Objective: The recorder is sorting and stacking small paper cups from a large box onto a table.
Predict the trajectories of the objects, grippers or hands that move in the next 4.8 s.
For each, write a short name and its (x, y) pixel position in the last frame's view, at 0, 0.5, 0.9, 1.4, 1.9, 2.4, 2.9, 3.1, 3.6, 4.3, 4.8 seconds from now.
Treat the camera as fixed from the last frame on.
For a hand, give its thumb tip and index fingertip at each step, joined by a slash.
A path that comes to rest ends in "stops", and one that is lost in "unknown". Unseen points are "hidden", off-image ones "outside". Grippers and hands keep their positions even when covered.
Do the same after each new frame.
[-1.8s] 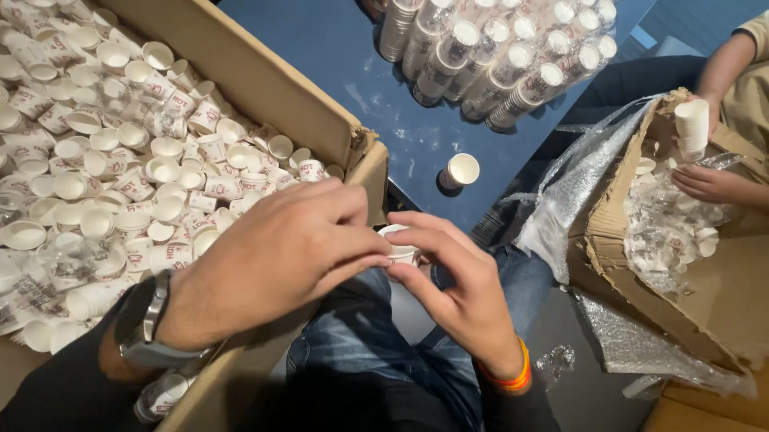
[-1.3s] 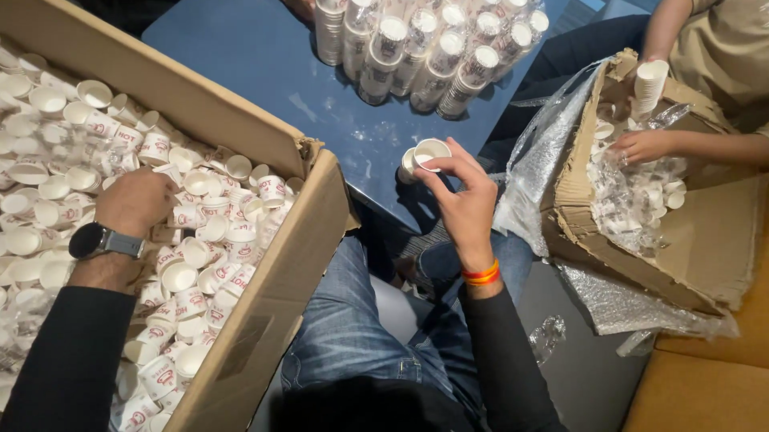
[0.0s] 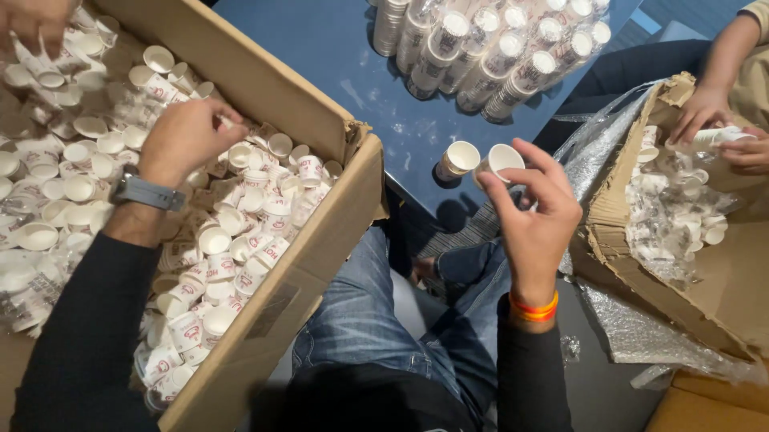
small white paper cup: (501, 164) (480, 146) (459, 151) (459, 151) hidden hidden hidden hidden hidden hidden hidden
small white paper cup: hidden hidden hidden (299, 127) (491, 150) (455, 154) (455, 154) (455, 154) (455, 154) hidden hidden
small white paper cup: hidden hidden hidden hidden hidden hidden (224, 117) (368, 228) (513, 159) (456, 149) (454, 150)
small white paper cup: hidden hidden hidden hidden hidden hidden hidden hidden hidden (229, 119) (331, 205)
left hand: (244, 134)/(235, 122) (192, 147)/(203, 143) (202, 154)/(192, 153) (266, 145)/(269, 137) (275, 139)/(266, 119) (205, 149)/(211, 138) (224, 125)/(204, 92) (356, 229)/(341, 183) (173, 182)/(177, 171) (213, 107)/(206, 100) (329, 188)/(327, 184)
right hand: (480, 176)/(495, 169) (463, 164)/(473, 152) (455, 175)/(488, 142) (422, 211)/(473, 149) (484, 163)/(484, 161) (436, 169)/(477, 126) (445, 191)/(480, 152) (363, 255)/(395, 172) (483, 166)/(501, 160) (443, 169)/(480, 152) (412, 182)/(438, 136)

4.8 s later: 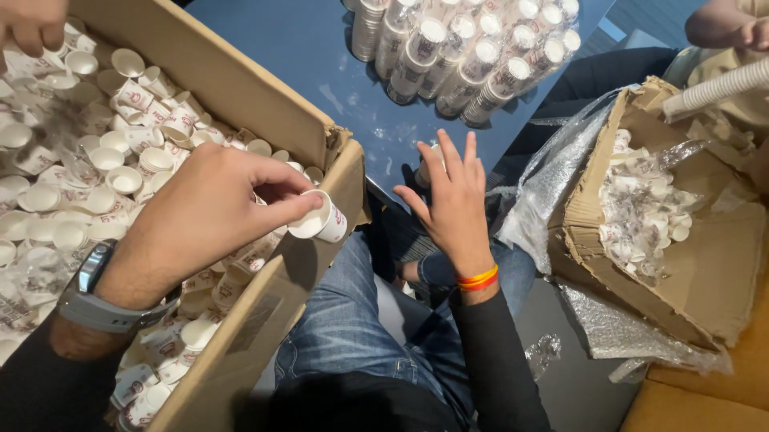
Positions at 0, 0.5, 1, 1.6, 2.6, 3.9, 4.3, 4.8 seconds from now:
stack of nested paper cups: (427, 168) (427, 168) (427, 168) (427, 168) (427, 168) (430, 175) (436, 171) (441, 181)
small white paper cup: (317, 217) (349, 231) (461, 149) (435, 154) hidden hidden hidden hidden
small white paper cup: hidden hidden hidden hidden (366, 166) (416, 160) (427, 160) (441, 168)
left hand: (315, 201)/(312, 196) (351, 220)/(342, 212) (158, 156)/(137, 147) (104, 184)/(97, 175) (410, 183)/(425, 131) (452, 194)/(470, 176) (454, 186)/(463, 170) (460, 196)/(498, 166)
right hand: (398, 189)/(424, 143) (362, 267)/(357, 236) (462, 170)/(471, 156) (461, 171)/(475, 153) (475, 168)/(518, 131) (420, 182)/(440, 148) (421, 180)/(440, 146) (421, 181)/(445, 153)

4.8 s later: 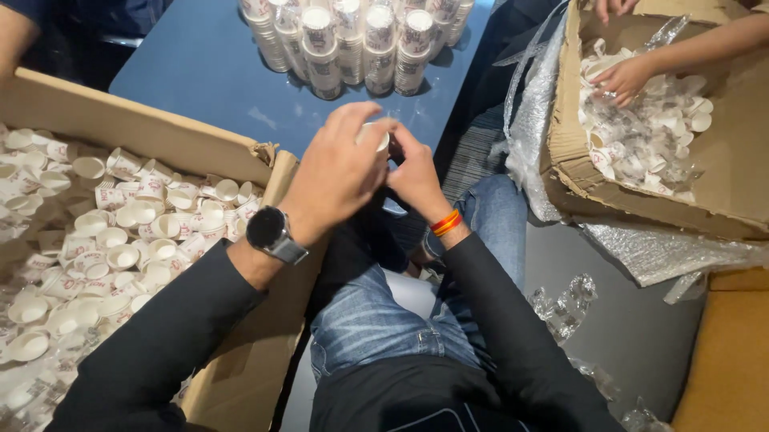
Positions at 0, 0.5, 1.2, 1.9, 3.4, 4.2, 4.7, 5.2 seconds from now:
stack of nested paper cups: (383, 154) (357, 142) (364, 142) stops
small white paper cup: (381, 142) (356, 133) hidden hidden hidden hidden hidden hidden
white paper cup with red HOT print: hidden hidden hidden hidden (139, 195) (169, 222) (165, 216) (347, 228)
left hand: (379, 161)/(391, 120) (550, 412)/(629, 397) outside (325, 333)/(296, 325) (160, 209)/(106, 187) (173, 245)/(163, 218) (170, 239)/(156, 207) (351, 252)/(347, 208)
right hand: (365, 161)/(375, 127) (340, 167)/(360, 129) (364, 259)/(320, 332) (386, 361)/(382, 351) (444, 284)/(446, 278) (442, 286)/(444, 279) (442, 286)/(444, 279) (406, 238)/(394, 220)

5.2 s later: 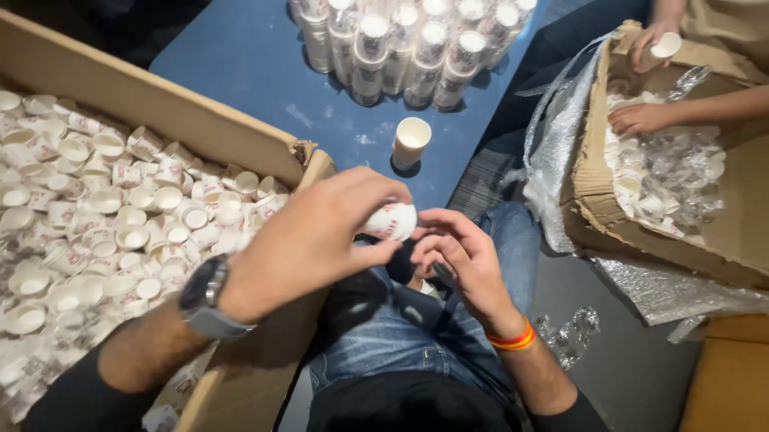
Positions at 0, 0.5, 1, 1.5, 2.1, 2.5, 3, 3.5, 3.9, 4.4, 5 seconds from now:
small white paper cup: hidden hidden (406, 134) (437, 98) hidden hidden hidden hidden hidden hidden hidden
white paper cup with red HOT print: (389, 221) (376, 129) (389, 142) (380, 133) (395, 133) (414, 109) (401, 118) stops
small white paper cup: hidden hidden hidden hidden hidden hidden hidden hidden hidden (140, 182) (182, 161)
left hand: (400, 245)/(403, 198) (410, 134)/(378, 92) (412, 160)/(397, 98) (401, 151)/(379, 87) (399, 156)/(377, 84) (385, 137)/(351, 67) (135, 244)/(127, 224) (154, 230)/(152, 221) (165, 225)/(160, 218) (162, 205)/(122, 175) (183, 178)/(175, 153)
right hand: (440, 239)/(428, 219) (453, 127)/(457, 111) (416, 151)/(414, 141) (446, 117)/(451, 102) (408, 155)/(405, 136) (411, 134)/(414, 117) (430, 179)/(458, 141) (417, 226)/(447, 179) (416, 229)/(448, 178) (413, 232)/(449, 180) (412, 234)/(448, 179)

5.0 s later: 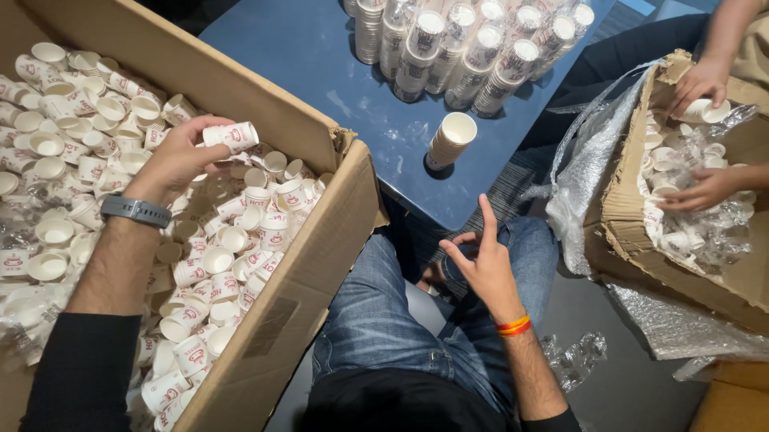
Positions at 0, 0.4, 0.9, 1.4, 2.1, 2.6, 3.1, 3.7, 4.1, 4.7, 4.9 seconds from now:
stack of nested paper cups: (449, 142) (449, 142) (449, 142) (449, 142) (449, 142) (449, 142) (449, 142) (449, 142) (449, 142) (455, 161) (459, 154)
small white paper cup: (231, 137) (224, 128) (236, 139) (264, 137) (493, 121) (464, 130) (464, 130) (464, 130) hidden hidden hidden
small white paper cup: hidden hidden hidden hidden hidden hidden hidden (379, 234) (511, 127) hidden hidden
white paper cup with red HOT print: hidden hidden hidden hidden hidden hidden (246, 147) (365, 232) (388, 178) (480, 142) (478, 139)
left hand: (230, 154)/(225, 128) (229, 145)/(232, 107) (246, 137)/(238, 123) (253, 139)/(247, 103) (226, 107)/(207, 112) (238, 154)/(230, 141) (257, 162)/(242, 139) (359, 264)/(359, 217) (385, 205)/(358, 155) (483, 149)/(496, 118) (469, 181)/(472, 149)
right hand: (444, 244)/(490, 195) (444, 244)/(490, 194) (443, 245)/(490, 195) (459, 241)/(507, 191) (490, 150)/(500, 137) (464, 165)/(494, 121) (453, 194)/(467, 165) (395, 262)/(373, 228) (495, 144)/(523, 113) (450, 163)/(481, 117) (434, 168)/(455, 136)

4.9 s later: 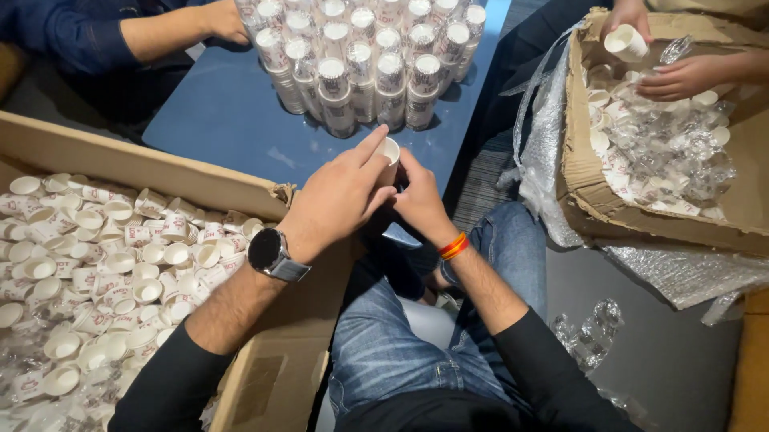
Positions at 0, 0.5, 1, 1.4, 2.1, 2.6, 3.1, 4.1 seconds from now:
stack of nested paper cups: (384, 168) (380, 160) (382, 158) (380, 159) (382, 162) (379, 172) (378, 171) (359, 131)
few nested white paper cups: hidden hidden hidden (156, 225) (247, 198) (376, 139) (381, 154) hidden
left hand: (390, 192)/(383, 164) (133, 162)/(115, 156) (171, 244)/(174, 233) (143, 238)/(140, 226) (222, 219)/(221, 205) (377, 156)/(376, 143) (392, 170)/(387, 132) (279, 174)/(268, 175)
right hand: (371, 187)/(381, 152) (367, 183)/(375, 152) (367, 182)/(375, 152) (365, 181)/(374, 153) (368, 185)/(379, 155) (367, 192)/(375, 157) (366, 191)/(378, 153) (356, 164)/(373, 136)

